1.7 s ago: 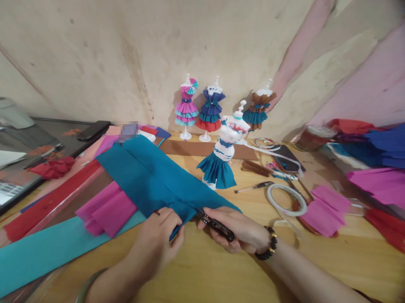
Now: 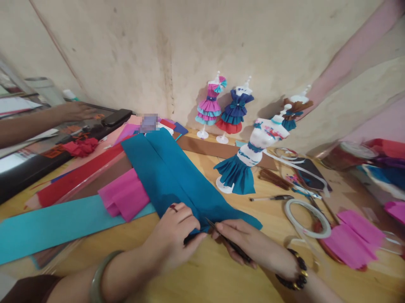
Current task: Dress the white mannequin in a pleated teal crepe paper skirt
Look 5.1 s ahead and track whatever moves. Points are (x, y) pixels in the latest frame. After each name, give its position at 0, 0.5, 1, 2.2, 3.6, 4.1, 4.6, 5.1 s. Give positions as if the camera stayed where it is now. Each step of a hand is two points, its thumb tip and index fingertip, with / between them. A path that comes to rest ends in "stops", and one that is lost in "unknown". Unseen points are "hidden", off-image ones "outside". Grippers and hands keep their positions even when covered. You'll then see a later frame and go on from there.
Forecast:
left hand: (201, 229)/(197, 234) (201, 230)/(196, 238) (202, 231)/(197, 239) (203, 231)/(197, 241) (203, 233)/(197, 245) (200, 228)/(195, 240) stops

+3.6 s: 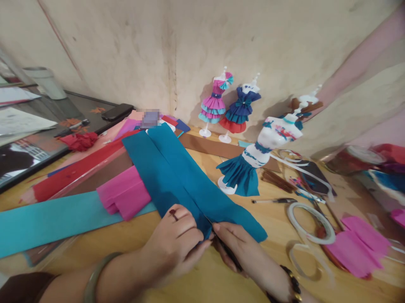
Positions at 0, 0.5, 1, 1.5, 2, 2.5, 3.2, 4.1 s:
left hand: (204, 236)/(197, 247) (201, 230)/(195, 242) (201, 230)/(196, 243) (201, 232)/(195, 244) (203, 239)/(197, 253) (205, 242)/(198, 254) (206, 247)/(196, 258) (207, 249)/(198, 261)
right hand: (209, 220)/(210, 242) (213, 218)/(210, 240) (211, 220)/(210, 241) (211, 220)/(210, 241) (211, 219)/(210, 244) (211, 218)/(214, 244) (209, 217)/(216, 246) (208, 217)/(218, 246)

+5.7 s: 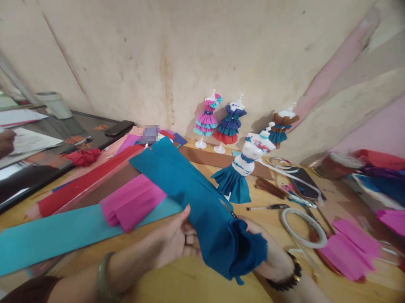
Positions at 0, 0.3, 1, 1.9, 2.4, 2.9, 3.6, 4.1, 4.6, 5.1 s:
dark teal crepe paper sheet: (197, 206) (193, 213) (189, 208) (190, 210) (187, 211) (186, 213) (186, 214) (188, 215) (190, 217) (193, 218)
left hand: (191, 206)/(207, 223) (189, 203)/(203, 212) (184, 209)/(190, 206) (180, 221)/(192, 209) (180, 221)/(193, 207) (181, 224)/(193, 210) (182, 226)/(199, 208) (184, 231)/(199, 211) (187, 236)/(202, 215) (189, 241)/(203, 221)

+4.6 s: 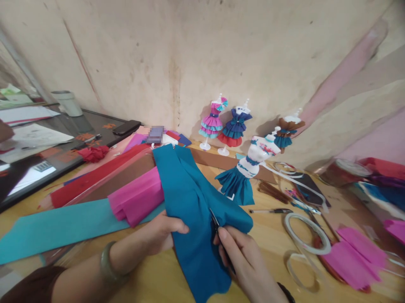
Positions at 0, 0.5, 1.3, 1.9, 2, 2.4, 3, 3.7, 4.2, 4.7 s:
dark teal crepe paper sheet: (195, 215) (198, 216) (198, 215) (200, 217) (200, 217) (200, 218) (202, 220) (201, 221) (194, 216) (192, 220)
black thread snips: (219, 231) (219, 231) (220, 228) (220, 227) (220, 227) (220, 227) (221, 227) (221, 225) (219, 225) (217, 254)
left hand: (191, 232)/(206, 213) (193, 238)/(208, 219) (192, 240)/(208, 219) (192, 245)/(209, 226) (192, 245)/(208, 227) (192, 247)/(210, 228) (194, 249)/(210, 237) (198, 254)/(215, 229) (188, 202)/(203, 206) (177, 187)/(191, 192)
right hand: (218, 228)/(216, 251) (218, 231)/(219, 257) (219, 230)/(221, 257) (220, 229)/(221, 257) (219, 229)/(221, 256) (220, 228)/(221, 254) (220, 227)/(222, 254) (221, 227)/(223, 253) (209, 235)/(216, 230) (207, 263)/(225, 270)

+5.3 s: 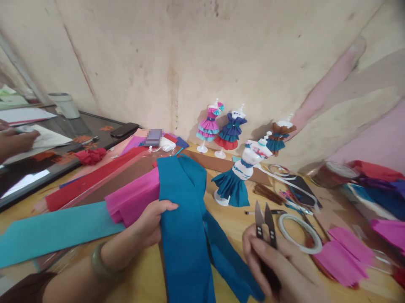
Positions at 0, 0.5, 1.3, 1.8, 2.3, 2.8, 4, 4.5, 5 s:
black thread snips: (267, 240) (220, 248) (218, 253) (216, 246) (217, 246) (218, 246) (219, 243) stops
left hand: (182, 206)/(192, 207) (182, 205)/(197, 210) (181, 207)/(197, 213) (182, 210)/(201, 218) (183, 210)/(200, 217) (183, 210)/(199, 216) (187, 218)/(205, 229) stops
right hand: (247, 232)/(237, 253) (217, 228)/(208, 261) (213, 230)/(206, 261) (217, 226)/(208, 258) (216, 222)/(210, 257) (217, 224)/(210, 259) (219, 222)/(212, 256) stops

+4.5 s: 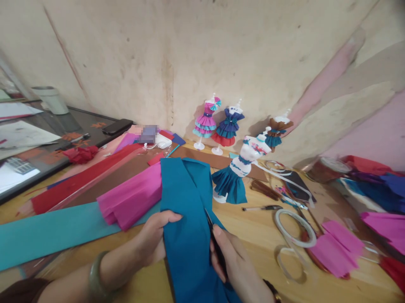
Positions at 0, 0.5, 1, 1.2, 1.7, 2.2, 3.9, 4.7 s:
dark teal crepe paper sheet: (190, 227) (190, 227) (191, 228) (190, 227) (192, 230) (192, 231) (189, 215) (183, 219)
black thread snips: (216, 242) (216, 241) (216, 241) (217, 241) (217, 241) (217, 241) (214, 227) (206, 241)
left hand: (184, 218)/(202, 226) (186, 219)/(200, 228) (187, 221)/(201, 228) (184, 217)/(200, 224) (187, 224)/(204, 234) (187, 223)/(203, 232) (183, 218)/(196, 223) (173, 191)/(187, 196)
right hand: (216, 221)/(209, 254) (216, 221)/(211, 253) (216, 220)/(212, 254) (217, 221)/(210, 252) (217, 222)/(213, 257) (217, 223)/(213, 257) (204, 236)/(205, 237) (191, 252)/(205, 257)

